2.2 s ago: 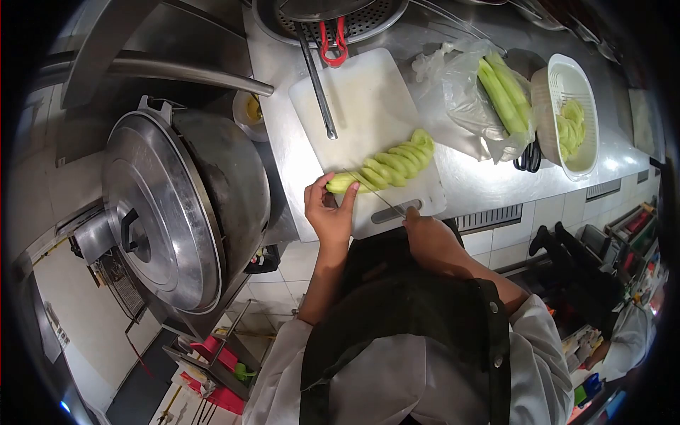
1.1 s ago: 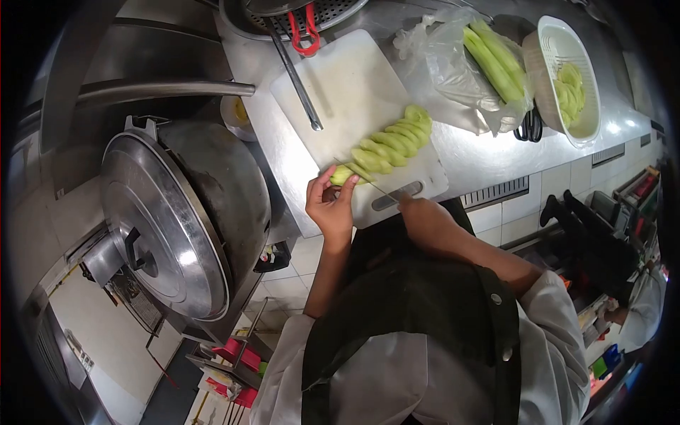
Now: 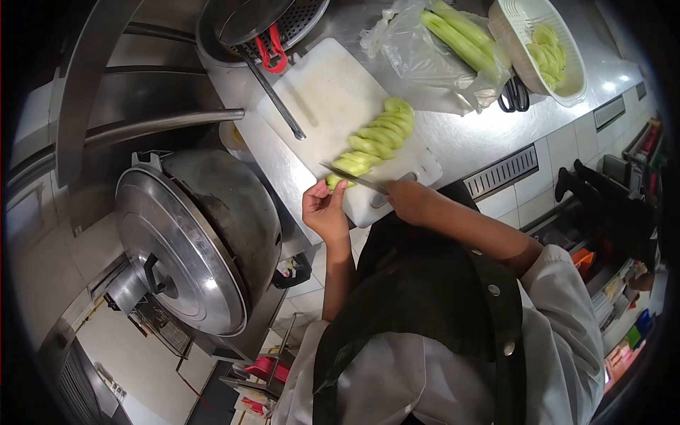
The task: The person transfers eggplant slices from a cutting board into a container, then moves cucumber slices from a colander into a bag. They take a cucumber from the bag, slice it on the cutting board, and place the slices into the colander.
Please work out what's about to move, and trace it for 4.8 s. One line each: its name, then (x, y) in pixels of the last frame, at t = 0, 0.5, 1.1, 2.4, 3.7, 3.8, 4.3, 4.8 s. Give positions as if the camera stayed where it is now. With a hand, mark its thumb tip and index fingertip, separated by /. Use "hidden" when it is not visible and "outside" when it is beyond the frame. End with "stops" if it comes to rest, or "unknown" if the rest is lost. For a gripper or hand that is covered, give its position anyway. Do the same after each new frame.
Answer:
kitchen knife with pink handle: (372, 186) (382, 198) (372, 188) (368, 189) (470, 121) (468, 122) (429, 79) (429, 79)
bunch of cucumber slices: (379, 137) (379, 137) (379, 137) (379, 137) (379, 137) (379, 137) (379, 136) (386, 153)
left hand: (342, 183)/(326, 183) (340, 186)/(332, 185) (341, 186)/(334, 188) (340, 190)/(339, 192) (316, 267)/(302, 266) (338, 251)/(318, 239) (381, 171)/(336, 137) (413, 167)/(389, 124)
right hand: (391, 198)/(394, 193) (406, 212)/(409, 208) (389, 198)/(391, 194) (387, 199)/(388, 194) (455, 139)/(454, 105) (457, 136)/(458, 117) (418, 131)/(388, 98) (426, 143)/(409, 127)

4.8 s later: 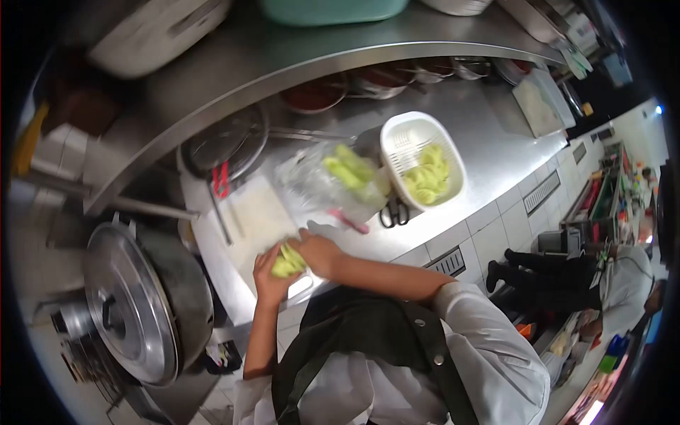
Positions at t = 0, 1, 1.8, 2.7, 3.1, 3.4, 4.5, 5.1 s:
kitchen knife with pink handle: (331, 211) (331, 211) (331, 211) (331, 211) (338, 220) (319, 254) (310, 273) (309, 288)
bunch of cucumber slices: (288, 261) (422, 160) stops
peeled cucumber: (343, 173) (343, 173) (350, 169) (272, 289) (259, 261) (250, 270) (242, 278) (250, 276)
left hand: (300, 271)/(283, 241) (415, 190)/(407, 161) (378, 236)/(376, 224) (280, 294)/(282, 273) (278, 273)/(274, 255) (267, 280)/(264, 266) (262, 305)/(249, 291) (270, 274)/(253, 268)
right hand: (307, 255)/(297, 244) (458, 148)/(451, 133) (335, 169)/(334, 160) (321, 270)/(313, 259) (334, 233)/(330, 219) (319, 271)/(320, 263) (308, 286)/(307, 278) (311, 296)/(317, 291)

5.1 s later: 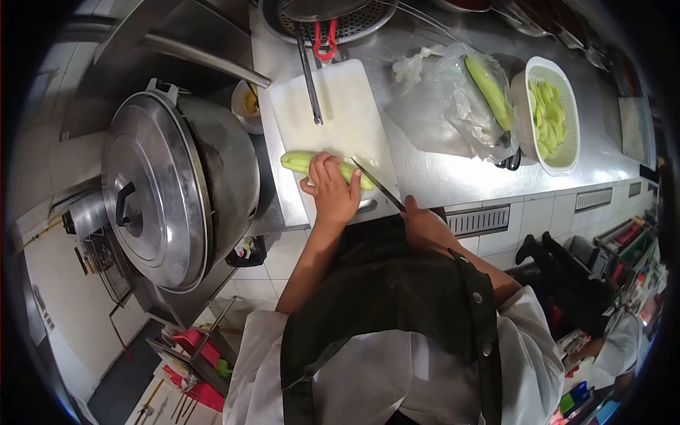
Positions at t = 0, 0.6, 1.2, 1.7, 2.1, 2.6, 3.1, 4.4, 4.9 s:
kitchen knife with pink handle: (395, 202) (385, 193) (429, 184) (448, 166) (421, 157) (455, 177) (398, 184) (383, 193) (373, 180)
left hand: (359, 173)/(338, 160) (364, 180)/(340, 160) (381, 183)/(372, 158) (353, 210)/(344, 203) (280, 269)/(257, 267) (341, 188)/(345, 160) (360, 167)/(338, 149) (352, 170)/(324, 150) (350, 171)/(322, 150)
right hand: (404, 214)/(412, 210) (397, 218)/(398, 210) (427, 201)/(428, 193) (453, 181)/(453, 175) (432, 169)/(433, 165) (456, 195)/(463, 192) (412, 200)/(415, 193) (394, 211)/(401, 209) (382, 197)/(383, 193)

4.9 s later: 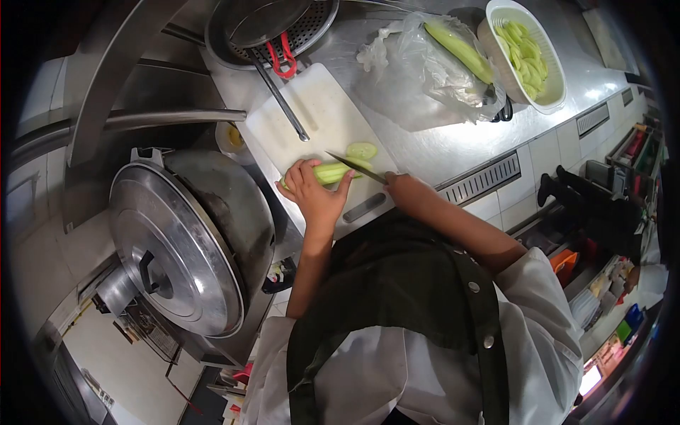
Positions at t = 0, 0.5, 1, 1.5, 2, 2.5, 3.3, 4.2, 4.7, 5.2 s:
kitchen knife with pink handle: (375, 176) (380, 189) (370, 180) (372, 190) (368, 183) (366, 193) (367, 194) (380, 181) (374, 188) (361, 191)
left hand: (350, 174)/(317, 163) (341, 174)/(305, 165) (339, 173)/(298, 165) (336, 176)/(295, 167) (334, 177)/(290, 167) (334, 179)/(297, 171) (336, 180)/(304, 171) (323, 229)/(309, 229) (312, 247)/(304, 239) (322, 181)/(301, 173)
right hand: (389, 189)/(389, 184) (398, 204)/(401, 200) (378, 190)/(379, 187) (393, 208)/(394, 203) (375, 191)/(382, 194) (385, 207)/(386, 204) (382, 208)/(389, 208) (390, 193)/(399, 189) (388, 200)/(391, 193) (374, 205)/(382, 201)

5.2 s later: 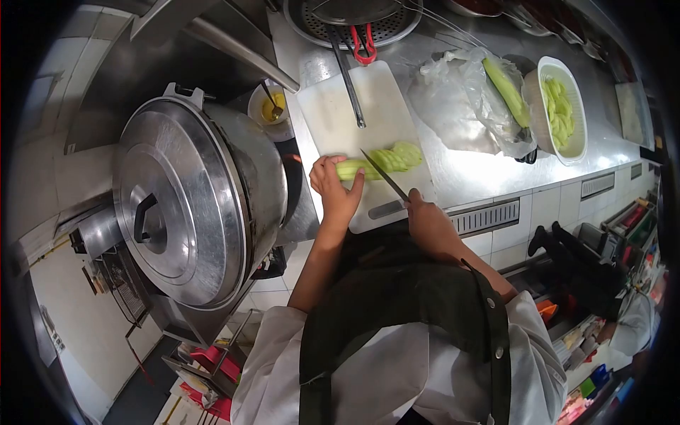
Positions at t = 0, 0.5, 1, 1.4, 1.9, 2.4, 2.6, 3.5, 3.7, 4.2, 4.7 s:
kitchen knife with pink handle: (398, 190) (396, 192) (389, 184) (392, 192) (380, 186) (391, 188) (392, 192) (386, 190) (374, 184) (388, 184) (383, 193)
right hand: (409, 206)/(415, 204) (414, 213)/(415, 207) (398, 199)/(400, 196) (406, 211)/(410, 208) (393, 202)/(395, 196) (404, 205)/(411, 205) (406, 211)/(410, 209) (400, 211)/(404, 208) (385, 203)/(388, 197) (396, 200)/(402, 199) (402, 212)/(403, 207)

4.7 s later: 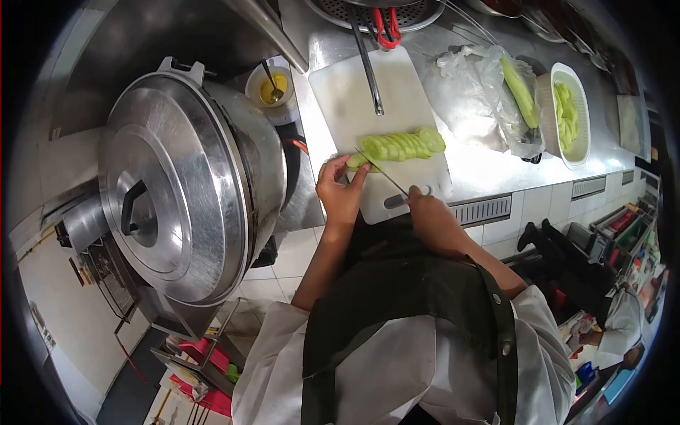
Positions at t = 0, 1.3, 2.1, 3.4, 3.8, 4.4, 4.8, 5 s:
kitchen knife with pink handle: (396, 185) (383, 174) (396, 192) (454, 117) (463, 133) stops
bunch of cucumber slices: (402, 145) (402, 145) (402, 145) (402, 145) (401, 142) (409, 149) (577, 111) (564, 104)
left hand: (365, 166)/(348, 158) (361, 171)/(346, 165) (355, 177)/(349, 172) (271, 268)/(251, 270) (395, 188)/(363, 145) (420, 165)/(423, 134) (587, 130)/(599, 106) (572, 120)/(578, 88)
right hand: (414, 205)/(414, 200) (388, 189)/(394, 188) (400, 207)/(407, 206) (460, 140)/(459, 117) (432, 162)/(426, 126) (433, 162)/(426, 135) (590, 132)/(595, 107) (588, 125)/(591, 102)

